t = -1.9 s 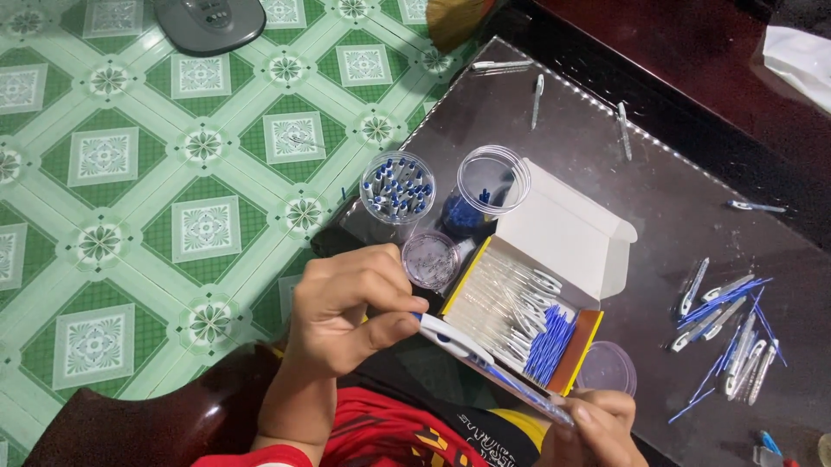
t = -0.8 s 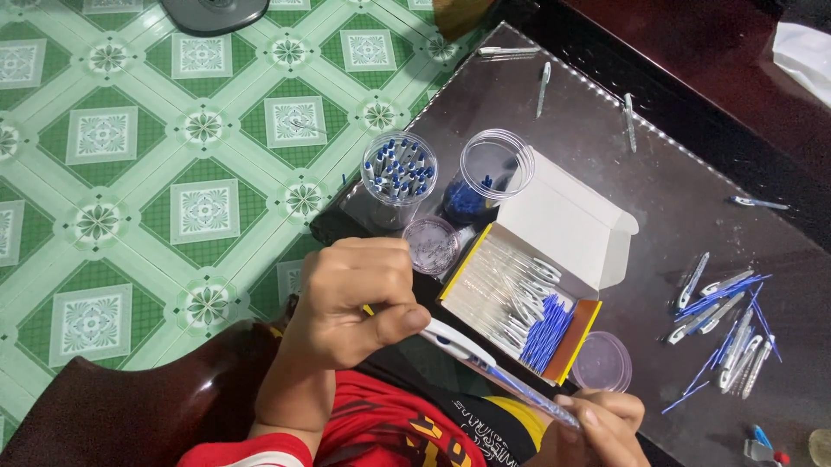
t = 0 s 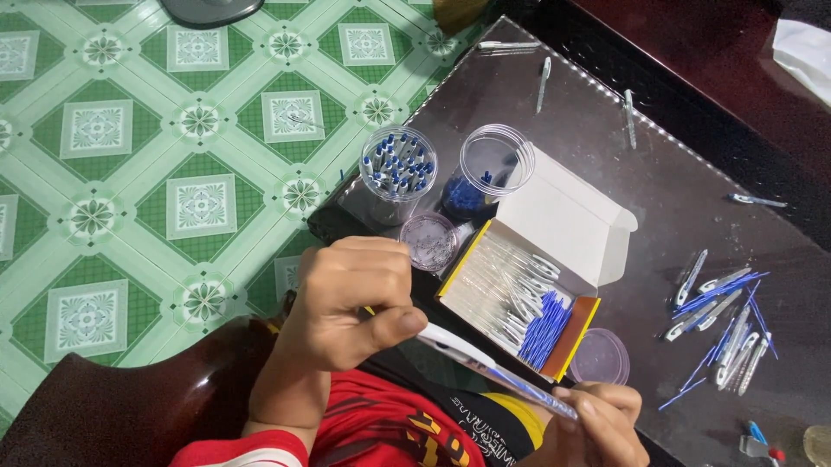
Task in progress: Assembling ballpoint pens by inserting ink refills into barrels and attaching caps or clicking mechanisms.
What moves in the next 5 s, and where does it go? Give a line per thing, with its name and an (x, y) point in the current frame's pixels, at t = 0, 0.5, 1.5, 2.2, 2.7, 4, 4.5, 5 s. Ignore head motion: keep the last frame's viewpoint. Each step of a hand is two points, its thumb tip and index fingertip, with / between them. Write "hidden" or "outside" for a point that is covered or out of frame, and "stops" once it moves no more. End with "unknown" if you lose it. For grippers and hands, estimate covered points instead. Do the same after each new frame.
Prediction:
blue and white ballpoint pen: (497, 372) (381, 167) hidden (383, 161) (429, 257) (505, 324) (509, 335) (526, 338)
left hand: (424, 315)/(387, 324) (317, 145)/(321, 162) (394, 118)/(392, 111) (318, 124)/(321, 112) (359, 207)/(367, 205) (505, 329)/(523, 310) (484, 327)/(526, 325) (445, 307)/(485, 304)
right hand: (572, 403)/(582, 397) (589, 342)/(592, 325) (683, 409)/(675, 398) (629, 361)/(625, 348) (505, 321)/(516, 300) (583, 365)/(577, 359) (592, 378)/(589, 372) (599, 368)/(597, 359)

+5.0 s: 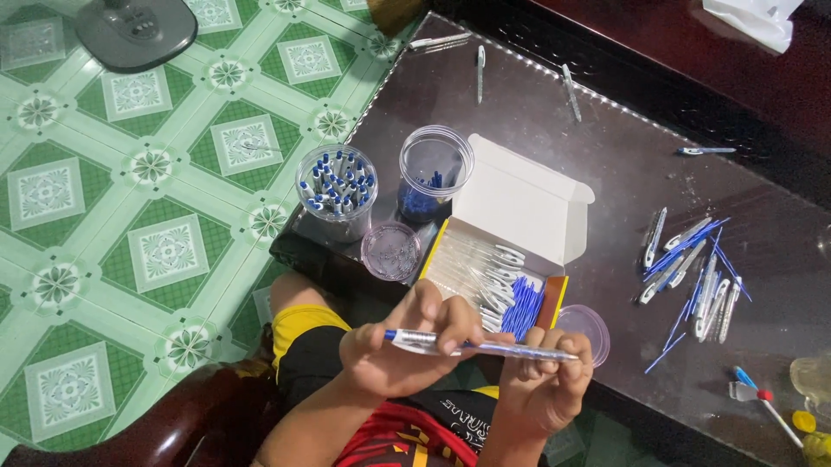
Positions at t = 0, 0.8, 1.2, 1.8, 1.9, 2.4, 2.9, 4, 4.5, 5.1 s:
blue and white ballpoint pen: (480, 346) (465, 345) (478, 379) (497, 394) (498, 399) (505, 400) (500, 404) (485, 391) (484, 396) (485, 403)
left hand: (384, 337)/(426, 325) (353, 330)/(431, 334) (360, 385)/(455, 339) (392, 392)/(379, 356) (392, 399)/(382, 366) (404, 398)/(391, 376) (395, 436)/(410, 375) (310, 418)/(443, 295) (338, 445)/(448, 293) (353, 465)/(456, 298)
right hand: (563, 359)/(559, 350) (560, 363)/(554, 351) (578, 384)/(573, 382) (608, 413)/(596, 413) (609, 417)/(598, 419) (614, 416)/(598, 412) (610, 409)/(596, 411) (587, 410)/(582, 414) (582, 417)/(578, 422) (585, 431)/(578, 425)

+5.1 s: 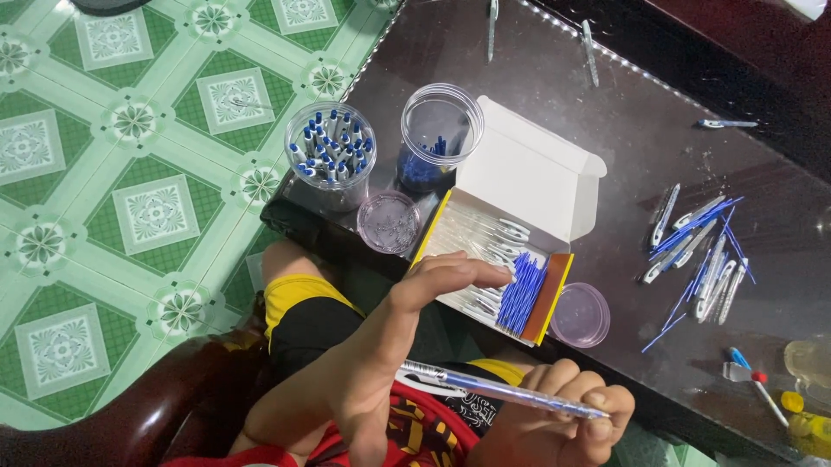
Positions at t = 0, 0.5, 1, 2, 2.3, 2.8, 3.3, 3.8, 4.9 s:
blue and white ballpoint pen: (493, 389) (495, 386) (511, 380) (466, 360) (477, 361) (451, 324) (534, 399) (484, 331) hidden
left hand: outside/(469, 278) (365, 465)/(465, 281) (469, 377)/(468, 339) (392, 421)/(464, 329) (420, 413)/(458, 329) (460, 320)/(476, 274) (373, 272)/(471, 208) (484, 347)/(487, 289) (320, 123)/(320, 88)
right hand: (593, 416)/(584, 408) (599, 403)/(587, 409) (604, 415)/(593, 417) (556, 388)/(554, 382) (559, 391)/(555, 382) (464, 315)/(470, 315) (504, 371)/(488, 355) (475, 361)/(463, 323) (522, 282)/(531, 280)

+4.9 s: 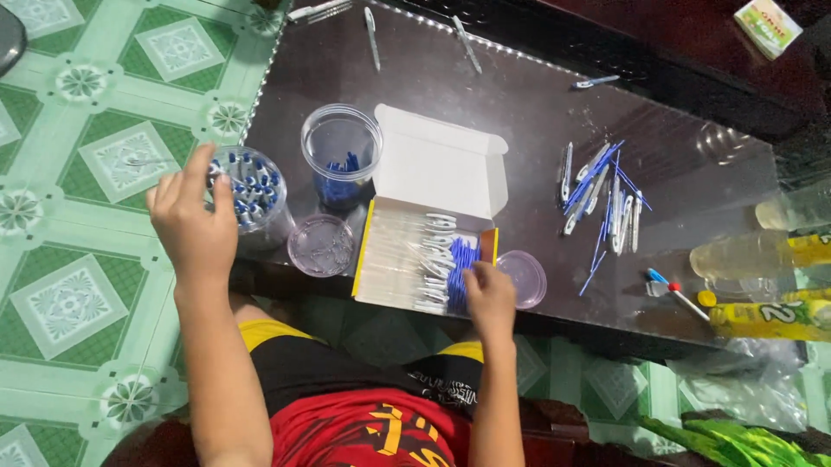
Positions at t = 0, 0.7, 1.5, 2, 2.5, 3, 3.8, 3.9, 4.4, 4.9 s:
bunch of clear and white pen barrels: hidden hidden (412, 260) (412, 258) (407, 283) (399, 292) (293, 285) stops
left hand: (218, 173)/(207, 140) (264, 207)/(256, 177) (415, 273)/(424, 252) (413, 262)/(425, 255) (425, 284)/(442, 267) (418, 290)/(426, 281) (300, 284)/(302, 278) (302, 279)/(304, 274) (300, 281)/(303, 278) (301, 283)/(304, 281)
right hand: (463, 270)/(471, 266) (424, 262)/(446, 252) (447, 250)/(444, 249) (454, 258)/(453, 254) (453, 272)/(464, 268) (467, 272)/(473, 271) (329, 261)/(313, 245) (329, 258)/(316, 247) (323, 252)/(312, 245) (326, 248)/(321, 242)

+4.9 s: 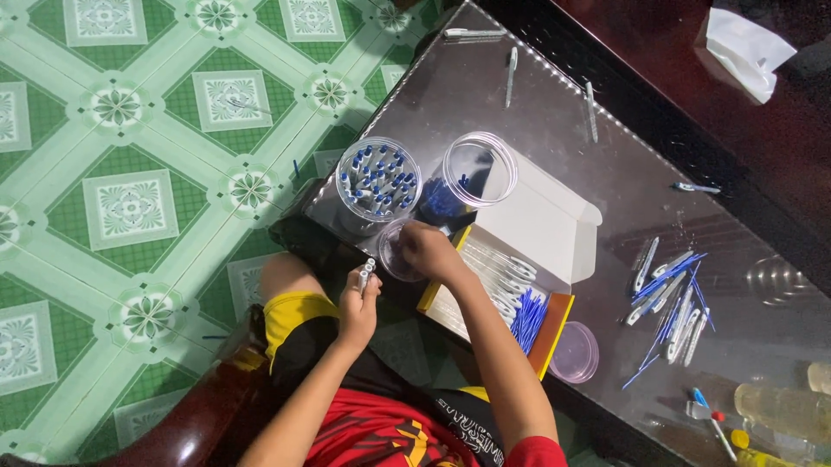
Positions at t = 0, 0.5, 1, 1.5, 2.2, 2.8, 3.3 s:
bunch of clear and white pen barrels: (365, 278) (384, 270) (390, 268) (386, 264) (395, 276) (399, 260) (404, 265)
left hand: (372, 277)/(374, 275) (389, 273)/(390, 273) (396, 271)/(396, 276) (412, 261)/(396, 257) (424, 256)/(415, 265) (430, 268)/(420, 267) (433, 273)/(425, 277)
right hand: (405, 252)/(401, 245) (413, 238)/(412, 230) (420, 234)/(425, 226) (417, 233)/(421, 226) (427, 248)/(437, 242) (432, 250)/(444, 244) (440, 249)/(436, 239)

